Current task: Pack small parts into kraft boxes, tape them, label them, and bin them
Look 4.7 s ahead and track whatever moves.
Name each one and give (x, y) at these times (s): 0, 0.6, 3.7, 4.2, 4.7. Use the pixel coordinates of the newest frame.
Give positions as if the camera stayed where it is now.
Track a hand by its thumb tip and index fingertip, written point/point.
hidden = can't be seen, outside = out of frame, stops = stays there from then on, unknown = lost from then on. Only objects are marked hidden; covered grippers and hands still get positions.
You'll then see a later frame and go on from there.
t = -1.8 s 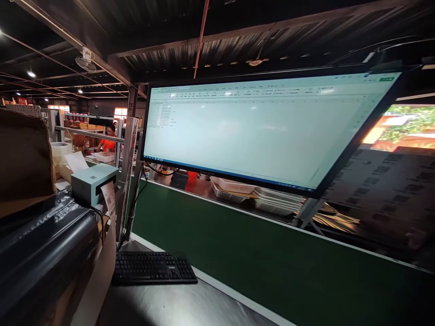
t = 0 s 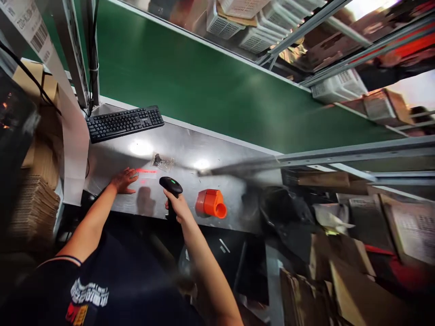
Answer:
black handheld barcode scanner: (171, 190) hidden hidden hidden (188, 190)
small kraft box: hidden hidden outside hidden (388, 223)

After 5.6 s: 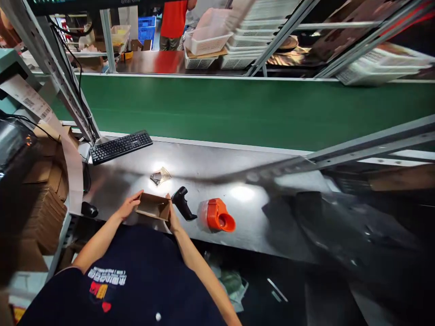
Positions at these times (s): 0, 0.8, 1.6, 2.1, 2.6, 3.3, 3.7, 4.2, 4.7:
orange tape dispenser: (218, 216) (218, 216) (217, 215) (172, 204) (165, 218) (164, 218) (162, 218) (160, 218) (157, 213)
small kraft box: (154, 208) (155, 210) (154, 208) (152, 214) (145, 215) (142, 215) (146, 219) (144, 219) (141, 211)
left hand: (140, 199)/(144, 192) (139, 211)/(147, 204) (145, 204)/(141, 193) (147, 210)/(146, 200) (142, 202)/(143, 203) (141, 207)/(139, 212) (146, 210)/(146, 219) (142, 214)/(144, 208) (148, 220)/(148, 205)
right hand: (169, 202)/(164, 192) (172, 227)/(163, 209) (206, 217)/(218, 221) (172, 210)/(169, 210) (165, 226)/(169, 226) (160, 225)/(167, 225) (156, 220)/(166, 224) (155, 220)/(164, 224) (156, 220)/(159, 223)

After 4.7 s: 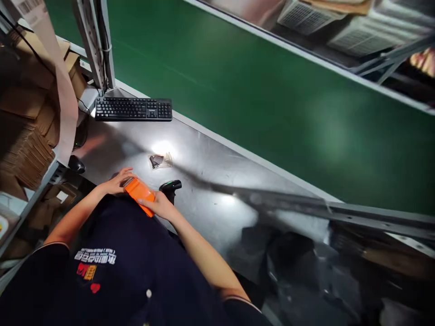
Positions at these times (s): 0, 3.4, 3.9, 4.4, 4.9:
orange tape dispenser: (141, 194) hidden (216, 207) stops
small kraft box: (126, 184) (141, 184) stops
small clear bag of parts: (160, 160) (157, 154) (159, 172) (151, 187) (150, 189)
left hand: (131, 194)/(136, 180) (131, 162)/(134, 147) (159, 172)/(157, 171) (151, 185)/(148, 185) (152, 187)/(150, 188)
right hand: (137, 200)/(139, 202) (162, 151)/(163, 156) (162, 171)/(162, 174) (158, 188)/(156, 191) (161, 191)/(156, 193)

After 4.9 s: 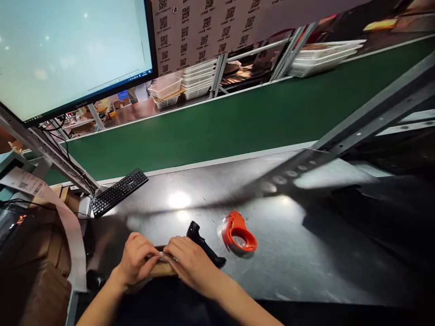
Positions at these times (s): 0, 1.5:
left hand: (155, 252)/(156, 254) (148, 256)/(149, 246)

